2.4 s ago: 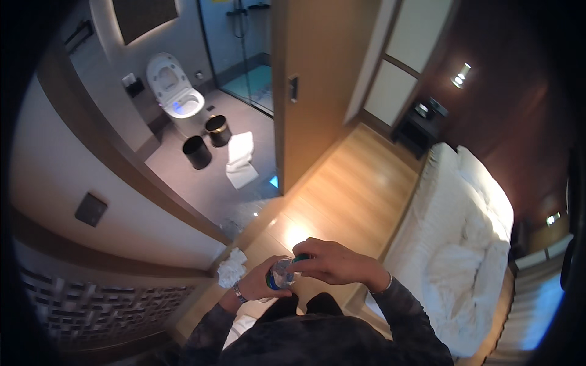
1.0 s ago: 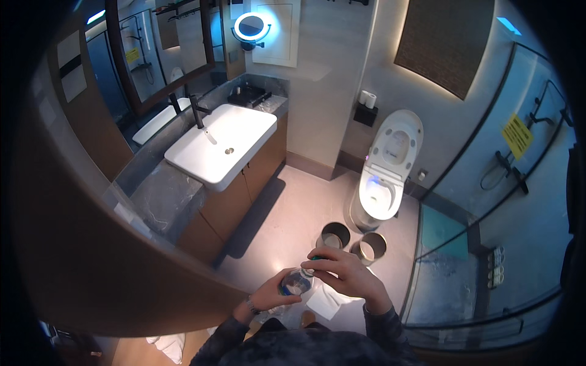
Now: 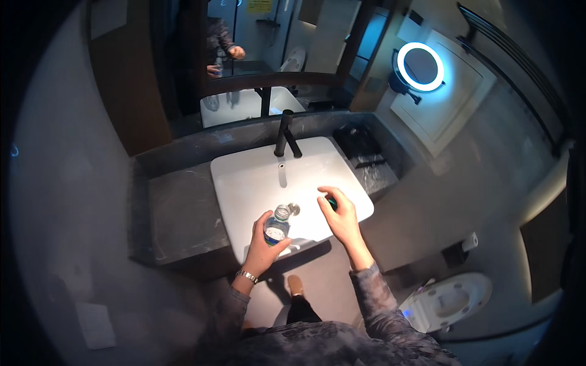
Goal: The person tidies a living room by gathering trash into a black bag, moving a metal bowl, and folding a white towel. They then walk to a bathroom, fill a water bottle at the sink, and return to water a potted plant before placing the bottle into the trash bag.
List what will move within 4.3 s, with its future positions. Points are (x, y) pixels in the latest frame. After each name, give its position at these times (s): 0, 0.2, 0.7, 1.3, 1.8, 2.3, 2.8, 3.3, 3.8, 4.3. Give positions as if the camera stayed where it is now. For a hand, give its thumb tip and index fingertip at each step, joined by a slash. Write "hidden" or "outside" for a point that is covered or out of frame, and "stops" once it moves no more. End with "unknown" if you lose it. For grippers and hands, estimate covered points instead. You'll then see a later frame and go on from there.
clear plastic water bottle: (277, 228) (289, 200) (290, 184) (291, 181) stops
green bottle cap: (331, 203) (318, 139) hidden hidden hidden hidden hidden hidden hidden hidden
black faucet lever: (287, 115) (287, 115) (281, 114) (279, 114) (279, 113) (278, 113) (276, 113) stops
left hand: (290, 241)/(270, 213) (299, 209)/(280, 191) (298, 191)/(279, 176) stops
right hand: (319, 200)/(321, 190) (306, 139)/(311, 129) (277, 117)/(281, 116) stops

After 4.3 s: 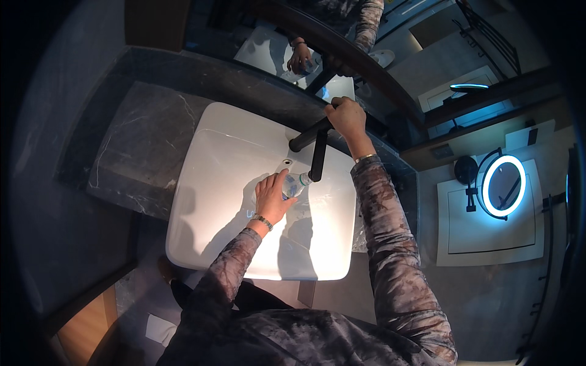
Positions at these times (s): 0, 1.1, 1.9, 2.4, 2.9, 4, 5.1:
clear plastic water bottle: (291, 187) hidden (257, 206) (147, 332) hidden hidden hidden
black faucet lever: (334, 106) (333, 105) (335, 111) (208, 217) hidden hidden hidden
right hand: (328, 106)/(331, 107) (327, 104)/(330, 104) (335, 101)/(342, 100) (177, 282)/(172, 274) (95, 327)/(95, 325) (31, 208)/(33, 209) (58, 78)/(59, 80)

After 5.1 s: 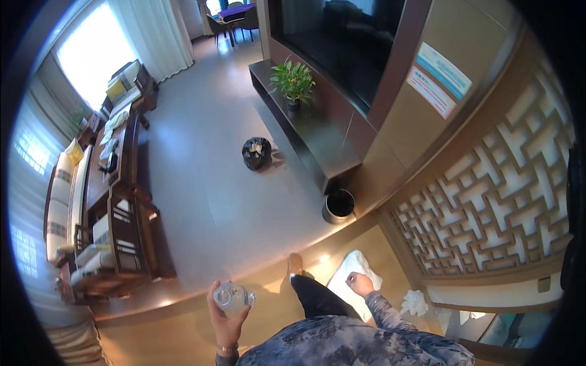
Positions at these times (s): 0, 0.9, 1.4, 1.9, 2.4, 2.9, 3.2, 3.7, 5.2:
clear plastic water bottle: (232, 298) (223, 123) (239, 98) (247, 94) (255, 98) (256, 100) (256, 101) (264, 100) (274, 103)
leafy potted plant: (293, 84) (293, 84) (293, 84) (293, 81) (292, 80) (288, 74) (286, 71) (290, 71) (297, 64)
left hand: (250, 307)/(216, 280) (227, 130)/(222, 116) (243, 102)/(238, 94) (249, 98)/(249, 91) (256, 101)/(256, 94) (257, 104)/(257, 96) (258, 106)/(257, 97) (266, 103)/(265, 96) (282, 103)/(285, 98)
right hand: (347, 278)/(348, 278) (283, 133)/(292, 130) (293, 105)/(299, 106) (294, 103)/(299, 102) (296, 101)/(302, 101) (296, 92)/(303, 91) (294, 88)/(298, 87) (300, 87)/(305, 86) (307, 79)/(312, 78)

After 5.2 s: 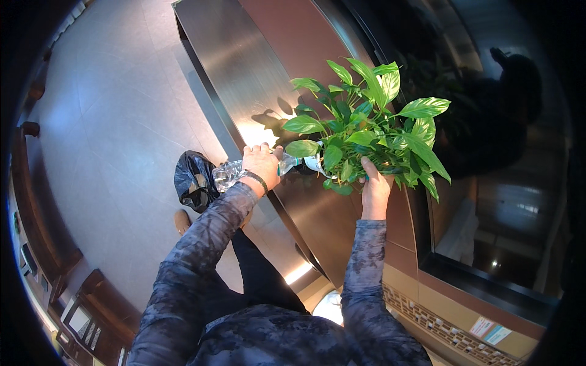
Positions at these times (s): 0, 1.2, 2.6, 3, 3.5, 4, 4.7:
clear plastic water bottle: (252, 170) (261, 174) (267, 178) (264, 181) (268, 201) (255, 237) (225, 325)
leafy potted plant: (366, 131) (364, 131) (363, 130) (360, 130) (359, 132) (359, 140) (356, 158)
left hand: (275, 178)/(278, 152) (283, 179)/(283, 168) (292, 192)/(282, 170) (282, 196)/(277, 162) (274, 221)/(268, 177) (262, 257)/(257, 212) (229, 344)/(242, 312)
right hand: (363, 159)/(370, 151) (364, 159)/(373, 149) (362, 160)/(371, 148) (361, 160)/(369, 149) (355, 160)/(360, 155) (383, 189)/(388, 180) (237, 339)/(240, 308)

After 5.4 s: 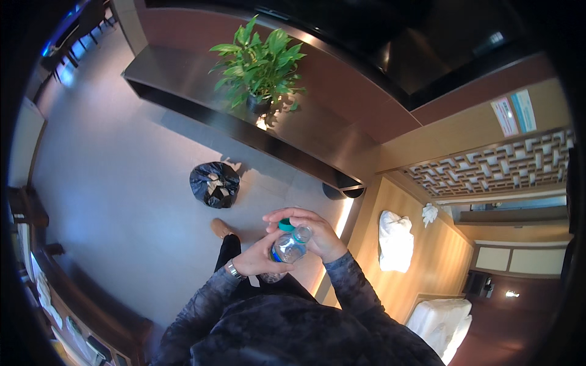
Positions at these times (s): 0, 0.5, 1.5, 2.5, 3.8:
clear plastic water bottle: (286, 250) (267, 245) (210, 199) (203, 172) hidden
green bottle cap: (286, 225) (299, 231) (240, 205) hidden hidden
black trash bag: (214, 185) (214, 185) (214, 185) (211, 182) (251, 194)
left hand: (291, 271)/(296, 232) (270, 266)/(274, 227) (224, 208)/(229, 187) (197, 165)/(199, 167) (242, 217)/(241, 212)
right hand: (294, 217)/(274, 219) (297, 245)/(290, 219) (242, 194)/(238, 202) (209, 196)/(214, 198) (329, 271)/(324, 270)

